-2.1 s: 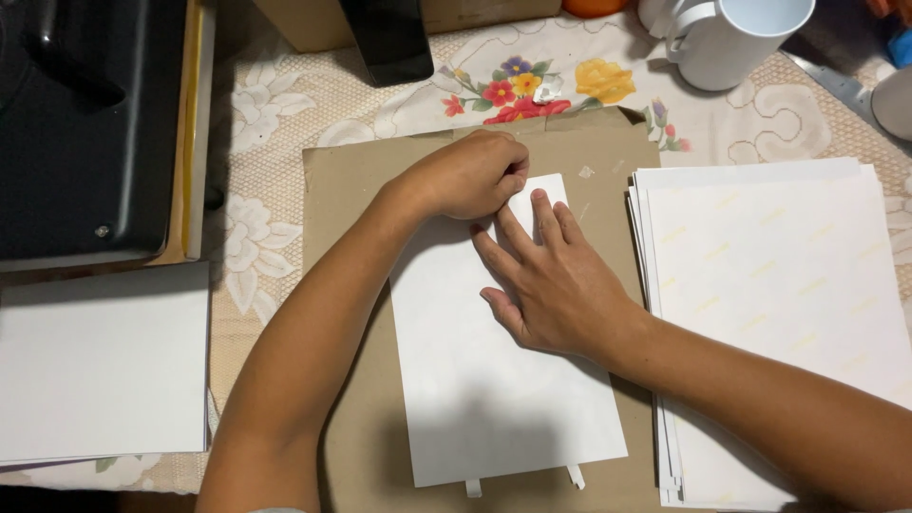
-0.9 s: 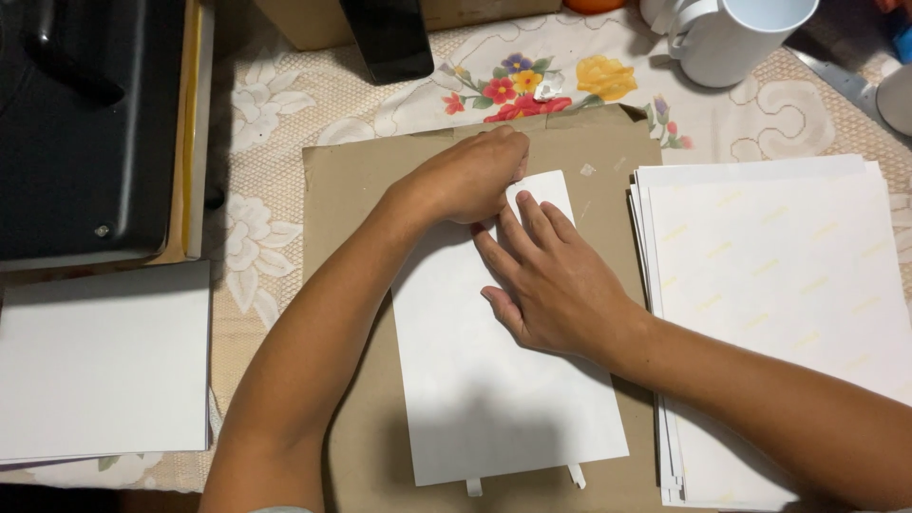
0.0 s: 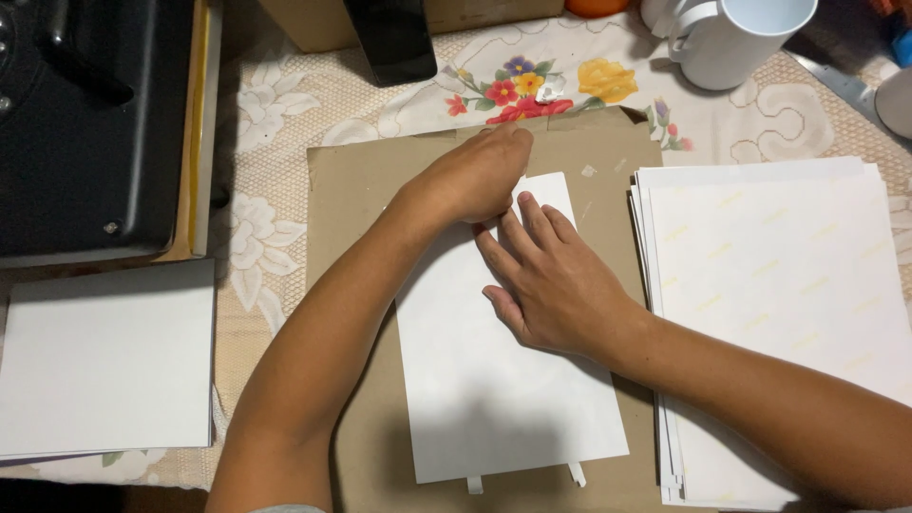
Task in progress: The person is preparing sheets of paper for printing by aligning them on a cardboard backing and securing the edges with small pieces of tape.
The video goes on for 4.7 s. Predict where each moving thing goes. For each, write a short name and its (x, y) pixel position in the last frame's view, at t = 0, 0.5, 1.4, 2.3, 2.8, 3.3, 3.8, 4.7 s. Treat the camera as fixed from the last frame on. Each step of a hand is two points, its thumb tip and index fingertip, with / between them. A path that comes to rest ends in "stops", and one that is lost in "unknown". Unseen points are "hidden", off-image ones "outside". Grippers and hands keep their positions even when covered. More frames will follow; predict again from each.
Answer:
white sheet with tape tabs: (504, 328) (504, 327) (501, 327) (533, 308) (521, 304) (243, 243) (477, 327) (503, 327)
small strip of white tape: (524, 175) (523, 172) (568, 180) stops
left hand: (496, 203)/(515, 172) (496, 195)/(514, 160) (462, 119)/(464, 127) (460, 309)/(433, 259) (460, 313)/(435, 260) (363, 438)/(391, 404) (403, 318)/(430, 298) (401, 283)/(386, 263)
right hand: (488, 288)/(480, 236) (487, 287)/(479, 235) (490, 291)/(482, 230) (674, 361)/(655, 289) (620, 343)/(625, 272) outside/(394, 396) (572, 227)/(620, 111) (540, 253)/(526, 207)

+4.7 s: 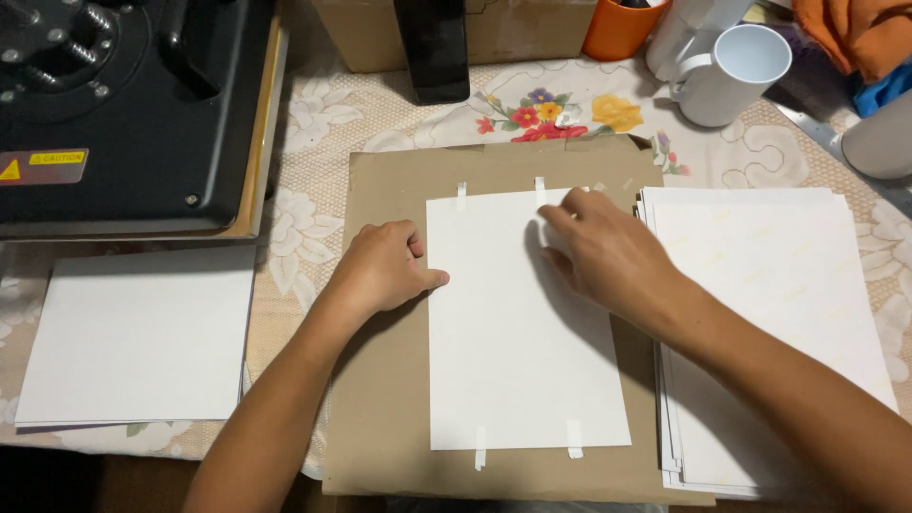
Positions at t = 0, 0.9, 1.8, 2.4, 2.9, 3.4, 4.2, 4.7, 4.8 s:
left hand: (432, 271)/(418, 255) (442, 204)/(441, 213) (445, 203)/(443, 215) (450, 195)/(444, 211) (444, 201)/(443, 214) stops
right hand: (558, 252)/(546, 212) (471, 259)/(464, 226) stops

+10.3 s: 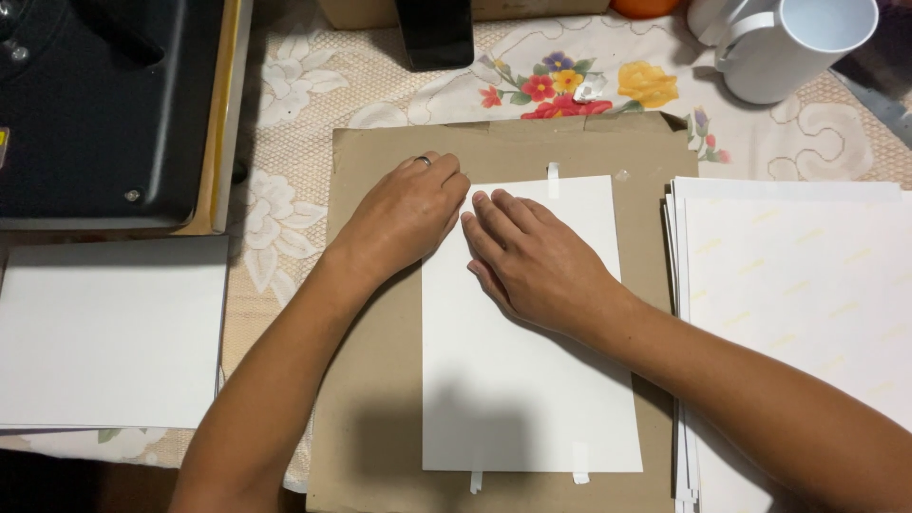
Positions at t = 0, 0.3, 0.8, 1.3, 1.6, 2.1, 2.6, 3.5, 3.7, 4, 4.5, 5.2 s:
small strip of white tape: (467, 187) (467, 187) (466, 185) (466, 182) (465, 183) (464, 182) (462, 182) (457, 155) (485, 121) (589, 69) (590, 76) (592, 86)
left hand: (458, 196)/(455, 197) (462, 192)/(457, 193) (461, 185)/(459, 188) (459, 181)/(457, 186) (458, 179)/(455, 184) (457, 173)/(455, 181) (455, 171)/(455, 176) (442, 147)/(445, 153) (469, 112)/(469, 118) (579, 64)/(569, 69) (562, 98)/(563, 113) (551, 166)/(547, 170)
right hand: (472, 264)/(466, 221) (471, 263)/(465, 220) (472, 265)/(466, 222) (472, 264)/(466, 222) (472, 265)/(466, 222) (472, 265)/(466, 222) (472, 265)/(466, 222) (471, 264)/(465, 221) (472, 264)/(467, 221) (473, 265)/(472, 217) (474, 264)/(474, 216) (474, 268)/(482, 239)

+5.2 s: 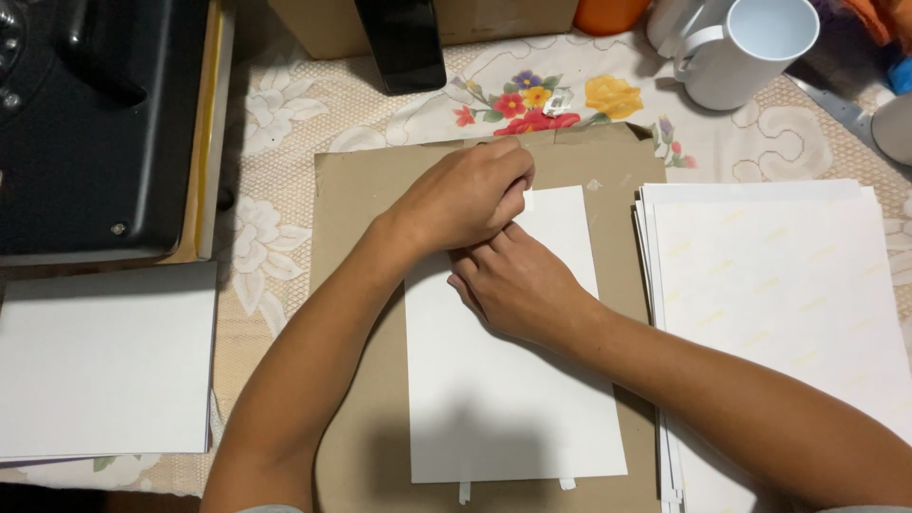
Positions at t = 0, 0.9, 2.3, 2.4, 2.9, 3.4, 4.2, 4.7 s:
left hand: (521, 181)/(518, 185) (516, 204)/(510, 209) (516, 208)/(509, 217) (516, 208)/(510, 217) (516, 207)/(510, 218) (518, 201)/(510, 214) (512, 201)/(505, 217) (512, 192)/(503, 210)
right hand: (454, 282)/(463, 253) (466, 286)/(464, 254) (474, 284)/(475, 275) (475, 284)/(476, 276) (477, 284)/(479, 279) (477, 284)/(478, 276) (472, 284)/(474, 271) (475, 283)/(471, 266)

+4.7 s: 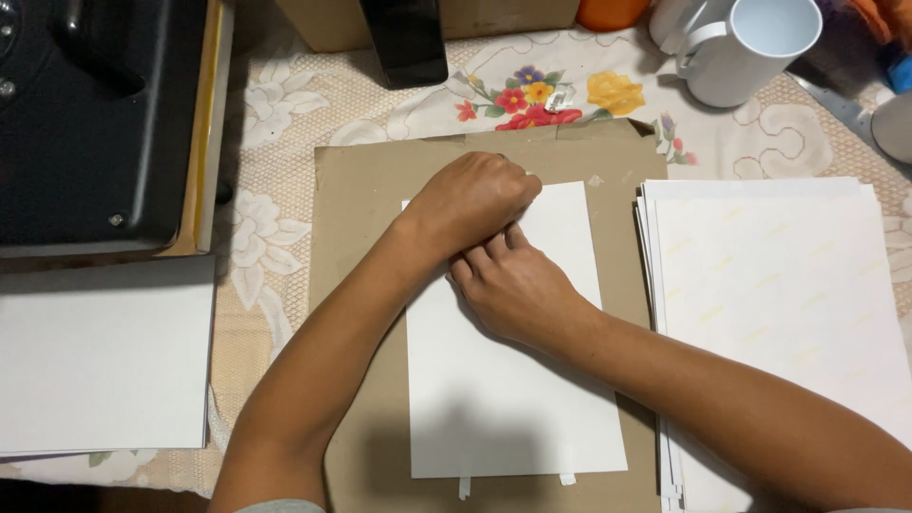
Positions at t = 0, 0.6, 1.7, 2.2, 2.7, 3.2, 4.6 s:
left hand: (512, 187)/(503, 205) (536, 197)/(532, 208) unknown
right hand: (475, 278)/(471, 261) (484, 282)/(485, 277) (482, 269)/(500, 265) (481, 290)/(486, 272) (490, 287)/(481, 266) (485, 286)/(478, 266) (482, 290)/(485, 279)

